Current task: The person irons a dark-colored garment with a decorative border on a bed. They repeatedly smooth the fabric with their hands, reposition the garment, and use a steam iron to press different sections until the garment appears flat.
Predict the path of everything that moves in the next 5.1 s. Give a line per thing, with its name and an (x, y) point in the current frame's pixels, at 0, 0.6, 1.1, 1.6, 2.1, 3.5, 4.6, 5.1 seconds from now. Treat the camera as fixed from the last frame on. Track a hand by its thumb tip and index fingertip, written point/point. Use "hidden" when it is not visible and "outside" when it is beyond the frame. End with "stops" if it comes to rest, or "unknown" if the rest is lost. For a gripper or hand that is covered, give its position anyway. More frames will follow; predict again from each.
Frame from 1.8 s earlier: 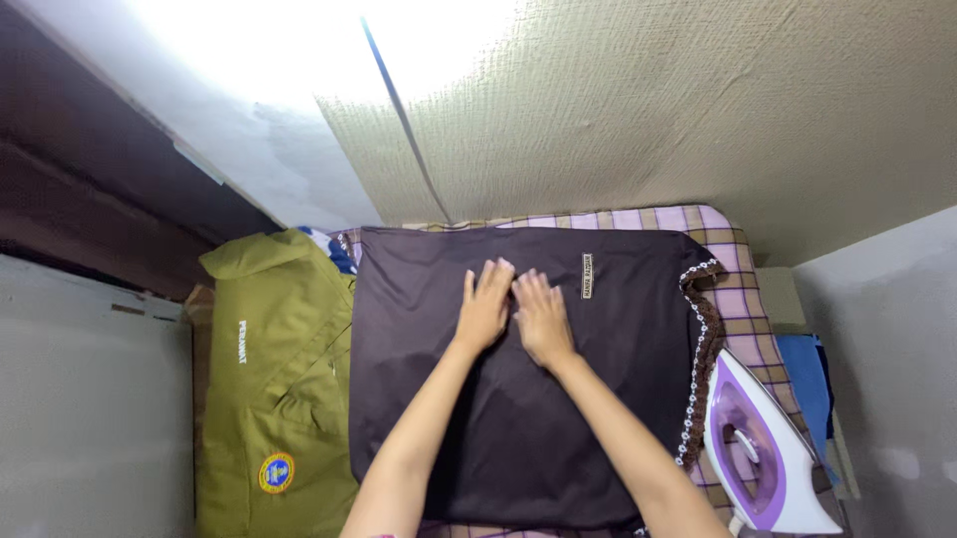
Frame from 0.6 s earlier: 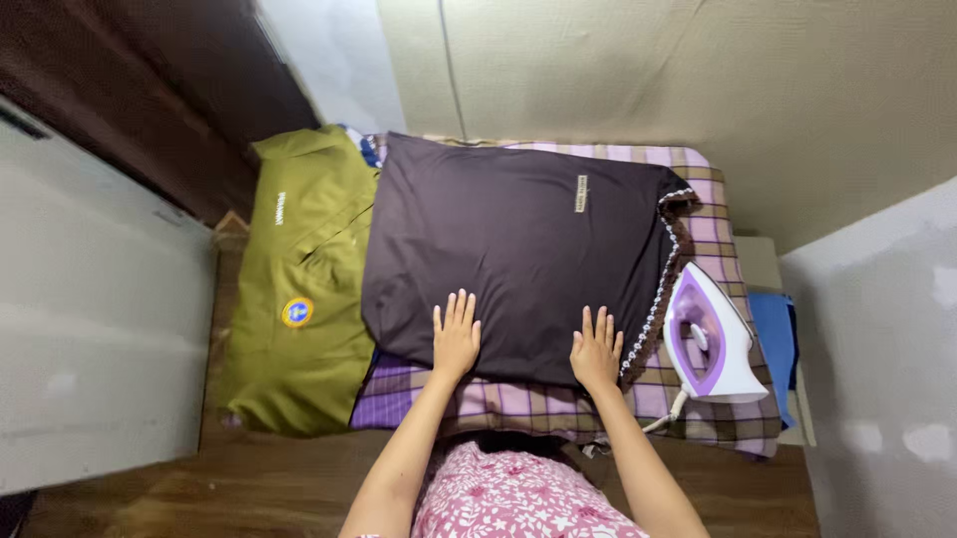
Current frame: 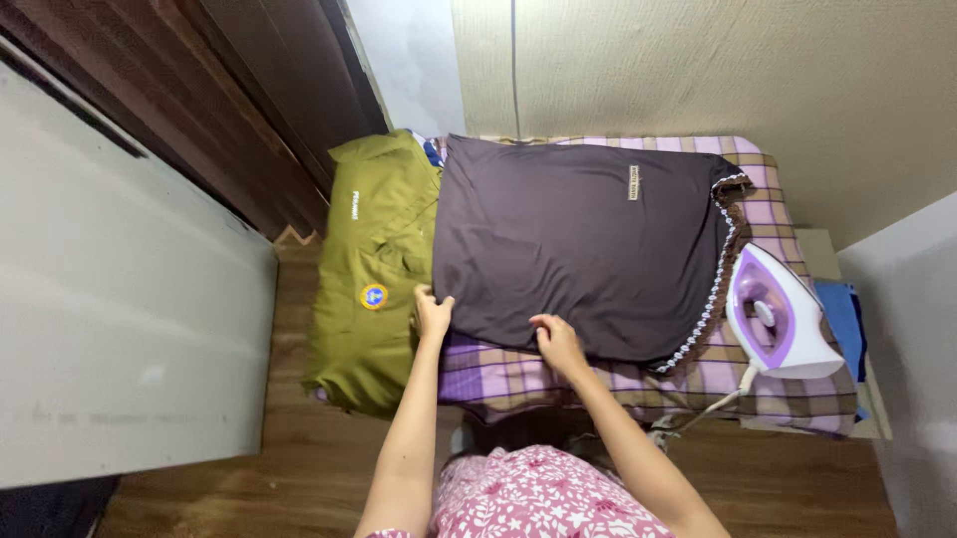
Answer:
dark brown garment with lace trim: (576, 254) (580, 249) (567, 253) (557, 278) (572, 291) (567, 277) (569, 275) (551, 281)
left hand: (453, 296)/(428, 286) (472, 253)/(474, 262) (454, 264)/(457, 271) (474, 320)/(468, 320) (470, 375)/(470, 366) (455, 154)/(432, 153) (509, 178)/(496, 154) (694, 334)/(682, 324)
right hand: (542, 330)/(535, 322) (504, 291)/(491, 274) (585, 358)/(584, 356) (643, 388)/(639, 385) (688, 371)/(690, 368) (635, 160)/(635, 144) (591, 191)/(592, 172) (742, 207)/(756, 226)

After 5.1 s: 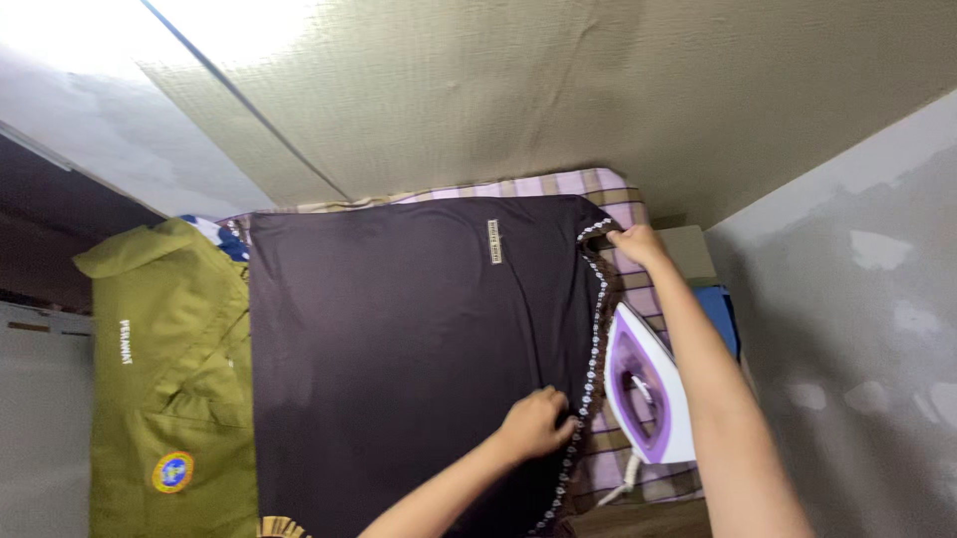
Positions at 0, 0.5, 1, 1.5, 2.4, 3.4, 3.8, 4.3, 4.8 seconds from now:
dark brown garment with lace trim: (419, 374) (420, 368) (436, 375) (440, 370) (437, 359) (447, 335) (441, 335) (436, 353) (420, 359)
purple and white steam iron: (646, 392) (646, 392) (646, 392) (664, 367) (613, 360) (263, 262) (280, 277) (368, 265) (397, 333)
left hand: (574, 421)/(561, 409) (571, 419)/(568, 408) (597, 423)/(593, 406) (572, 357)/(569, 322) (343, 333)/(316, 311) (267, 294)/(265, 299) (266, 298)/(266, 304) (266, 300)/(265, 306) (357, 298)/(342, 267)
right hand: (606, 235)/(624, 253) (596, 219)/(605, 212) (631, 218)/(638, 203) (619, 389)/(616, 369) (612, 366)/(621, 350) (265, 242)/(273, 211) (286, 258)/(301, 231) (374, 243)/(398, 221) (407, 316)/(434, 303)

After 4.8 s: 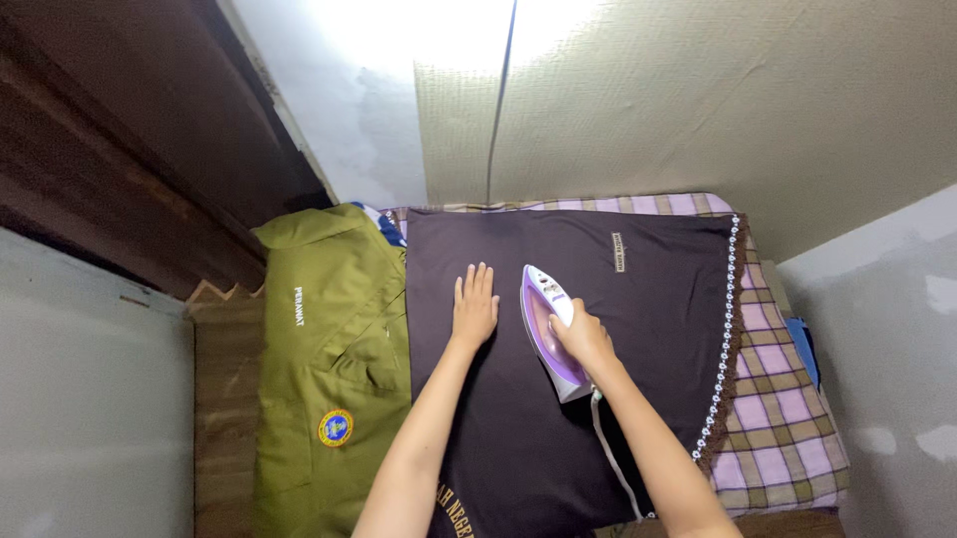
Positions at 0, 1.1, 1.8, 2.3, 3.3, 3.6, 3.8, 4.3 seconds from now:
dark brown garment with lace trim: (561, 366) (561, 366) (561, 366) (561, 366) (559, 321) (556, 339) (555, 343) (557, 352)
purple and white steam iron: (555, 332) (612, 365) (618, 264) (686, 355) (717, 303) (724, 270) (721, 266) (688, 270)
left hand: (497, 298)/(488, 268) (494, 300)/(482, 271) (490, 300)/(479, 271) (583, 267)/(589, 247) (721, 205)/(720, 200) (641, 229)/(647, 220) (616, 219)/(607, 217) (609, 231)/(598, 221)
right hand: (553, 319)/(572, 311) (612, 350)/(633, 346) (618, 247)/(634, 247) (685, 347)/(708, 342) (719, 293)/(748, 286) (723, 253)/(737, 257) (722, 244)/(732, 252) (689, 252)/(698, 256)

